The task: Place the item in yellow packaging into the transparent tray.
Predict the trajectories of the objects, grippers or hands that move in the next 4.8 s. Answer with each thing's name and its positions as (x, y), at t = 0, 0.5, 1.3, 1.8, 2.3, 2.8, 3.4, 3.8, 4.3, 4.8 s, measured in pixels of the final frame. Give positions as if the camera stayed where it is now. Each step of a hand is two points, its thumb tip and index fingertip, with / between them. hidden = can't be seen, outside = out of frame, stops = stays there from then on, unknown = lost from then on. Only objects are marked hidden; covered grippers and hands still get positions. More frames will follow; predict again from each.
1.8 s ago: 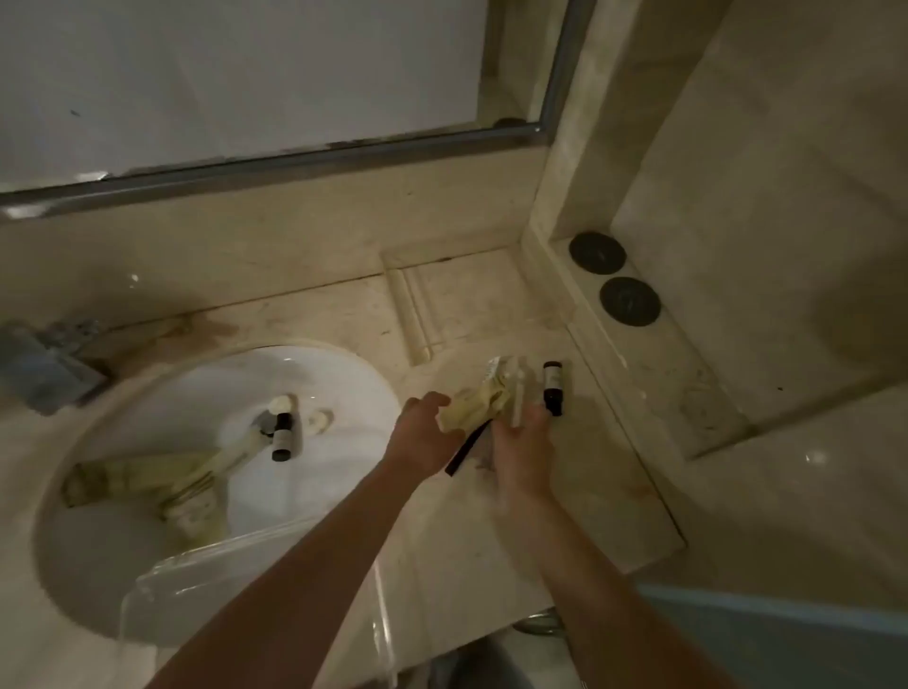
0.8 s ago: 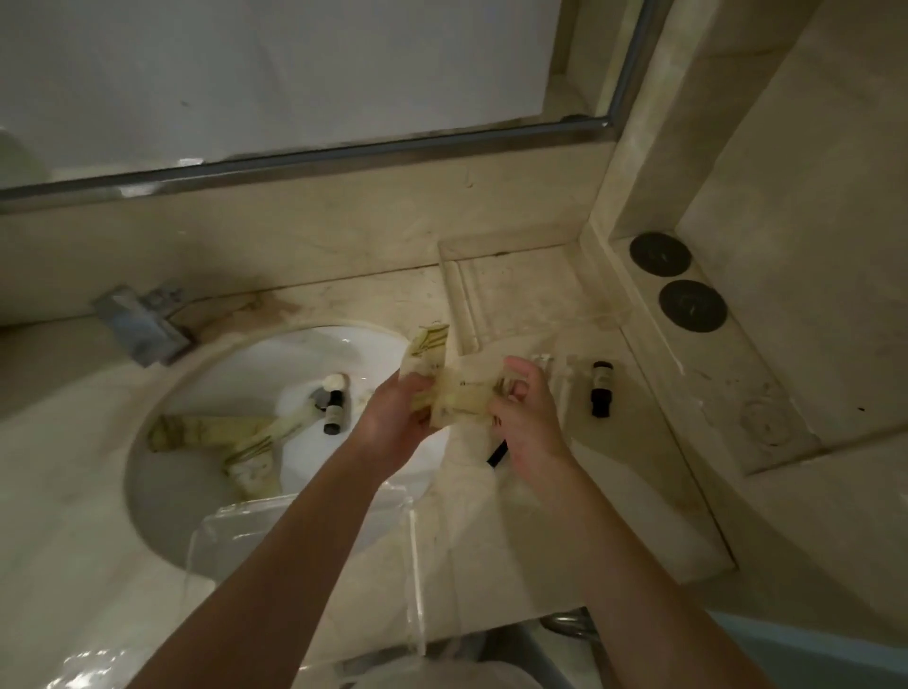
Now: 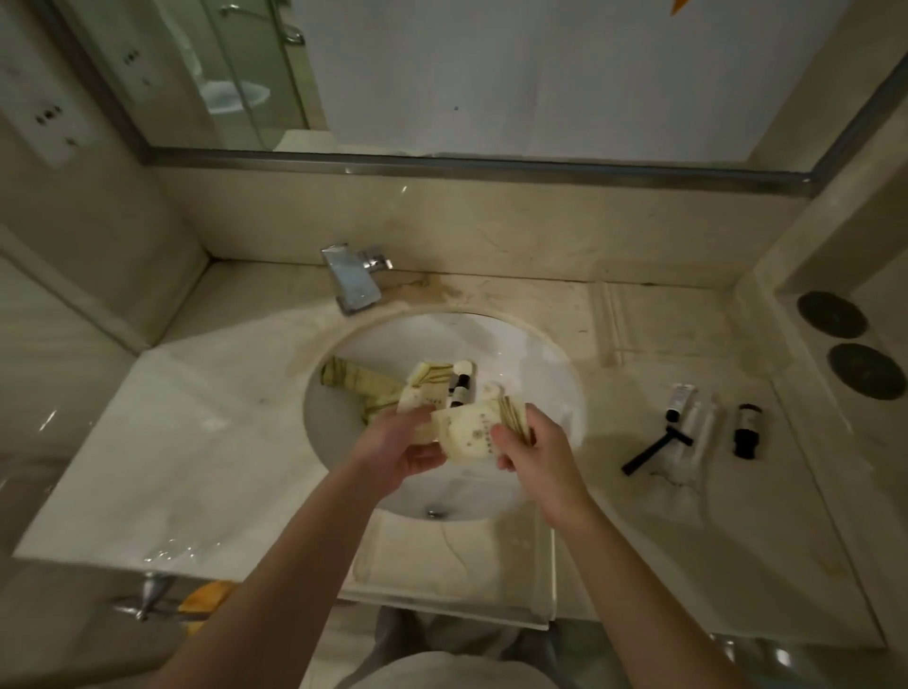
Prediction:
square yellow packet: (480, 429) (406, 548) (393, 565) (393, 565) (393, 565) (393, 565) (395, 570) (409, 527) (409, 562) (413, 567)
square yellow packet: (424, 389) (376, 429) (424, 471) (451, 477) (448, 494) (469, 526) (487, 559) (491, 546) (488, 552) (486, 577)
left hand: (434, 410)/(439, 407) (379, 451)/(386, 421) (402, 482)/(416, 458) (434, 492)/(436, 463) (440, 456)/(448, 449) (437, 525)/(457, 501) (417, 552)/(417, 535) (390, 480)/(407, 473) (412, 552)/(419, 508) (412, 568)/(419, 521)
right hand: (491, 429)/(500, 436) (424, 533)/(427, 528) (437, 441)/(432, 444) (490, 455)/(488, 462) (452, 478)/(463, 432) (466, 521)/(474, 485) (495, 550)/(485, 540) (499, 541)/(493, 527) (484, 541)/(474, 516) (481, 556)/(475, 549)

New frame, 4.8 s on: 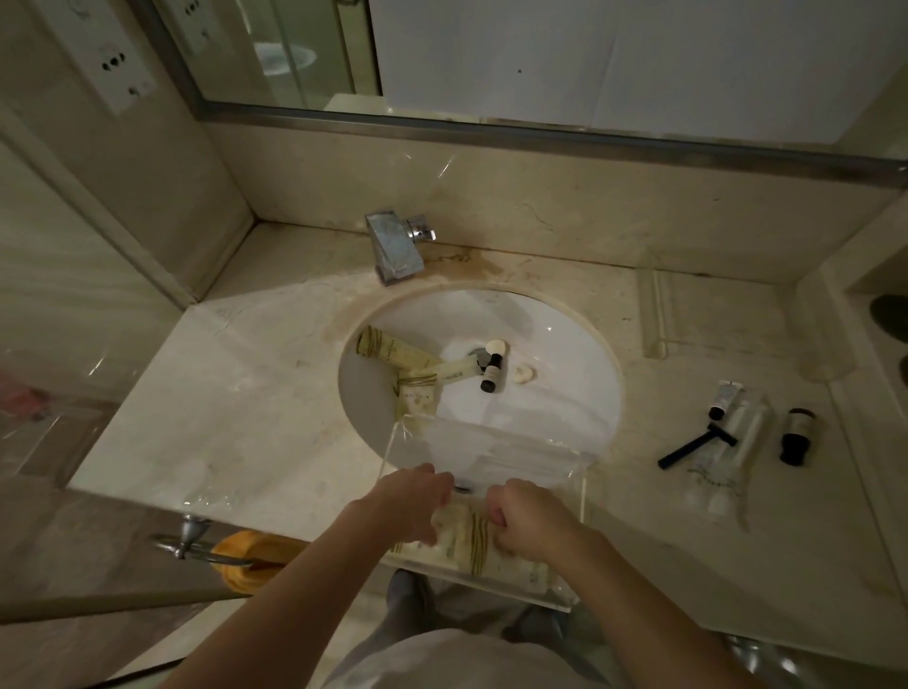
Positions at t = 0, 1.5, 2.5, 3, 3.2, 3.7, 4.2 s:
square yellow packet: (437, 537) (419, 532) (419, 532) (419, 532) (419, 532) hidden hidden
square yellow packet: (416, 399) (426, 400) (427, 402) (433, 487) (438, 501) (435, 524) (428, 526)
square yellow packet: hidden (434, 409) (514, 458) (511, 539) (511, 545) (518, 556) (513, 556)
left hand: (436, 538)/(444, 494) (417, 385)/(414, 389) (420, 398)/(427, 373) (423, 480)/(429, 458) (423, 482)/(427, 475) (438, 518)/(437, 490) (452, 484)/(451, 432)
right hand: (505, 534)/(500, 526) (427, 382)/(430, 377) (501, 444)/(510, 439) (492, 525)/(488, 517) (493, 522)/(493, 526) (493, 536)/(494, 518) (473, 497)/(498, 484)

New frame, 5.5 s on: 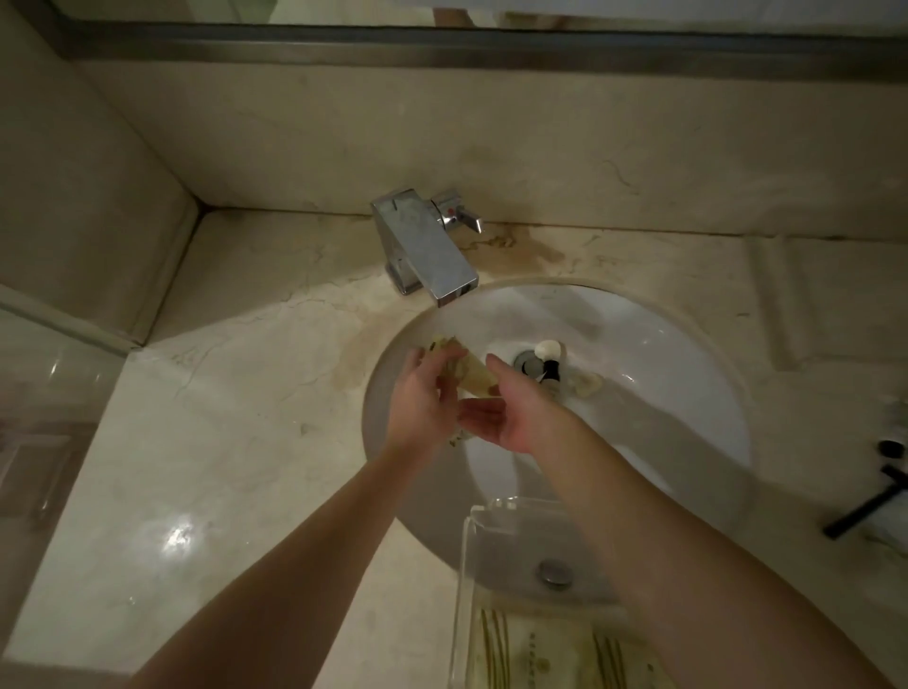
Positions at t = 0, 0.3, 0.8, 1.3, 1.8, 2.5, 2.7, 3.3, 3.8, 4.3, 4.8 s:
long wide yellow packet: (461, 367) (505, 391) (534, 418) (539, 408) (530, 392) (571, 475) (560, 495) (572, 593) (543, 591) hidden hidden
long wide yellow packet: hidden (514, 382) (543, 410) (594, 429) (579, 429) (613, 480) (647, 503) (708, 560) (580, 597) (558, 585) (566, 590)
narrow yellow packet: hidden hidden hidden hidden (608, 426) (628, 413) (618, 423) (589, 452) stops
left hand: (447, 377)/(463, 349) (463, 432)/(470, 449) (537, 439)/(511, 418) (554, 453)/(518, 425) (538, 429)/(513, 405) (588, 493)/(593, 478) (586, 481)/(592, 477) (544, 562)/(562, 562) (515, 535)/(516, 528) (525, 556)/(506, 519) (488, 441)/(484, 439)
right hand: (478, 358)/(471, 390) (499, 376)/(492, 378) (561, 382)/(540, 378) (593, 408)/(603, 414) (665, 415)/(647, 431) (651, 425)/(649, 441) (692, 450)/(672, 472) (762, 534)/(746, 534) (632, 595)/(635, 586) (601, 576)/(644, 531) (621, 463)/(625, 465)

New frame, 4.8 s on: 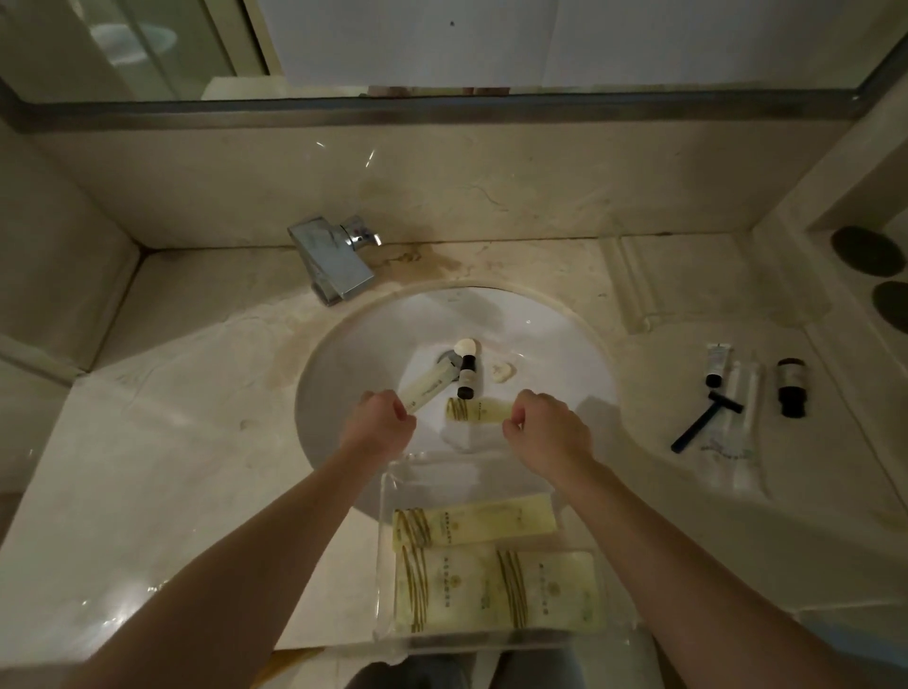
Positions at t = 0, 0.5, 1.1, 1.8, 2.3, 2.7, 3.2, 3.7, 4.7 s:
narrow yellow packet: (482, 411) (479, 409) (481, 413) (540, 363) (515, 439) (481, 482) (507, 448) (475, 468) (457, 478)
narrow pale yellow packet: (427, 385) (424, 386) (434, 391) (456, 385) (495, 488) hidden hidden hidden hidden
left hand: (406, 416)/(403, 416) (394, 427)/(396, 418) (398, 406)/(400, 392) (411, 404)/(415, 376) (456, 508)/(466, 471) (456, 522)/(462, 455) (450, 509)/(433, 450) (419, 482)/(412, 428) (421, 475)/(403, 450)
right hand: (510, 414)/(516, 417) (495, 433)/(506, 416) (503, 423)/(504, 418) (545, 386)/(560, 363) (535, 484)/(535, 448) (495, 519)/(486, 478) (537, 493)/(532, 450) (505, 516)/(496, 475) (492, 514)/(489, 486)

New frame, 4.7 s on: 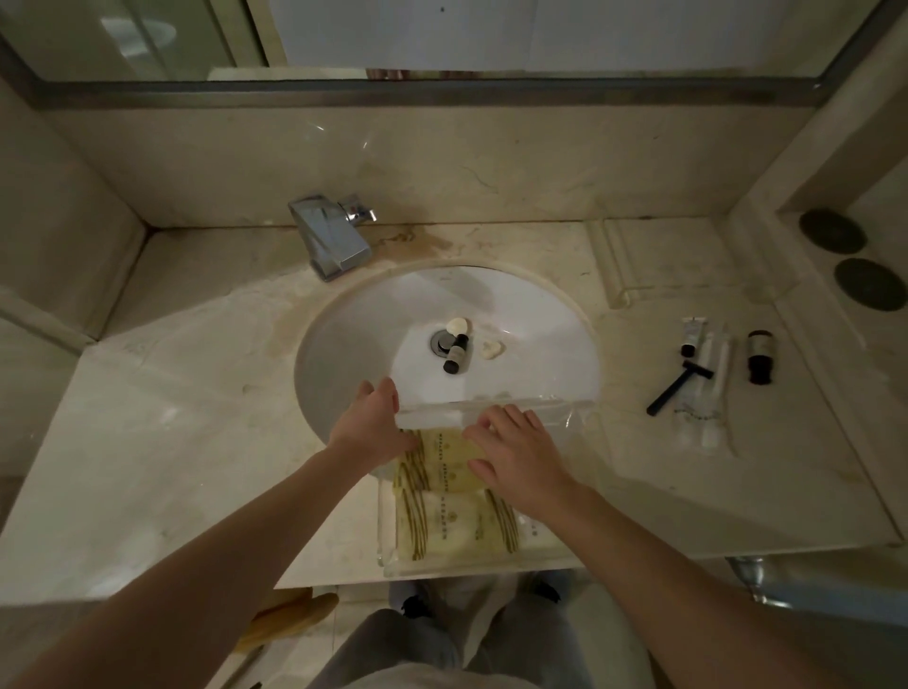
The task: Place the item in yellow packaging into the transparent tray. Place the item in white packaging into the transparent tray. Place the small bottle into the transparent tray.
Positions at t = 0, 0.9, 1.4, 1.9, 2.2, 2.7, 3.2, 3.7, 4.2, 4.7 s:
narrow yellow packet: (447, 446) (474, 468) (474, 468) (474, 468) (474, 468) (474, 468) hidden hidden hidden hidden
white wrapped toothbrush packets: (704, 391) (704, 391) (705, 367) (732, 345) (686, 328) (543, 405) (499, 465) (493, 464) (514, 471) (514, 471)
left hand: (412, 433)/(395, 410) (579, 393)/(583, 380) (699, 399)/(679, 394) (733, 409)/(718, 375) (712, 381)/(698, 374) (494, 368)/(479, 361) (429, 467)/(405, 462) (450, 445)/(437, 444) (519, 407)/(500, 400) (657, 382)/(655, 381)
right hand: (478, 468)/(475, 443) (636, 414)/(637, 413) (705, 401)/(707, 399) (740, 385)/(742, 375) (701, 372)/(717, 361) (571, 429)/(571, 406) (537, 461)/(519, 452) (535, 447)/(542, 448) (570, 405)/(578, 410) (708, 393)/(711, 397)

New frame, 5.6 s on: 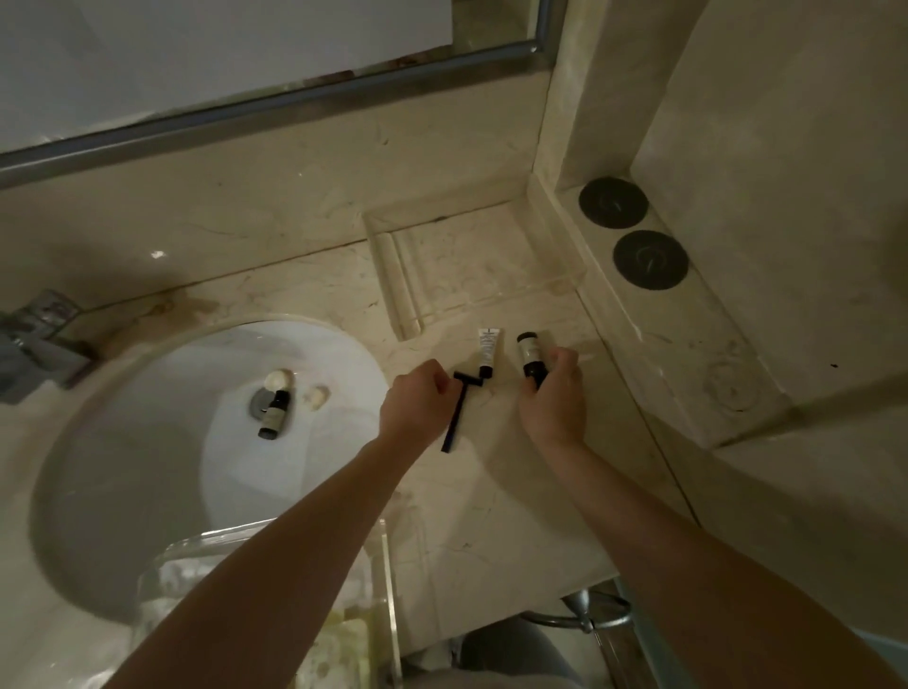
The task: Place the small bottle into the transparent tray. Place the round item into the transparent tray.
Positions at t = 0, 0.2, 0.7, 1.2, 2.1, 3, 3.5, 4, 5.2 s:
small dark bottle with label: (532, 358) (462, 336) (337, 395) (314, 402) (245, 469) (279, 615) (283, 627) (274, 614) (293, 618)
small dark bottle with label: (274, 415) (274, 415) (278, 406) (277, 403) (172, 493) (183, 631) (208, 639) stops
left hand: (450, 379)/(445, 393) (371, 370)/(368, 386) (288, 401)/(266, 398) (286, 419)/(274, 403) (167, 518)/(153, 493) (171, 667)/(149, 647) (186, 664)/(183, 638) (182, 653)/(177, 638) (243, 426)/(246, 411)
right hand: (531, 375)/(550, 355) (481, 349)/(483, 341) (363, 391)/(354, 392) (343, 403)/(328, 397) (279, 472)/(246, 460) (315, 600)/(283, 602) (284, 649)/(283, 614) (304, 641)/(287, 616) (295, 443)/(293, 424)

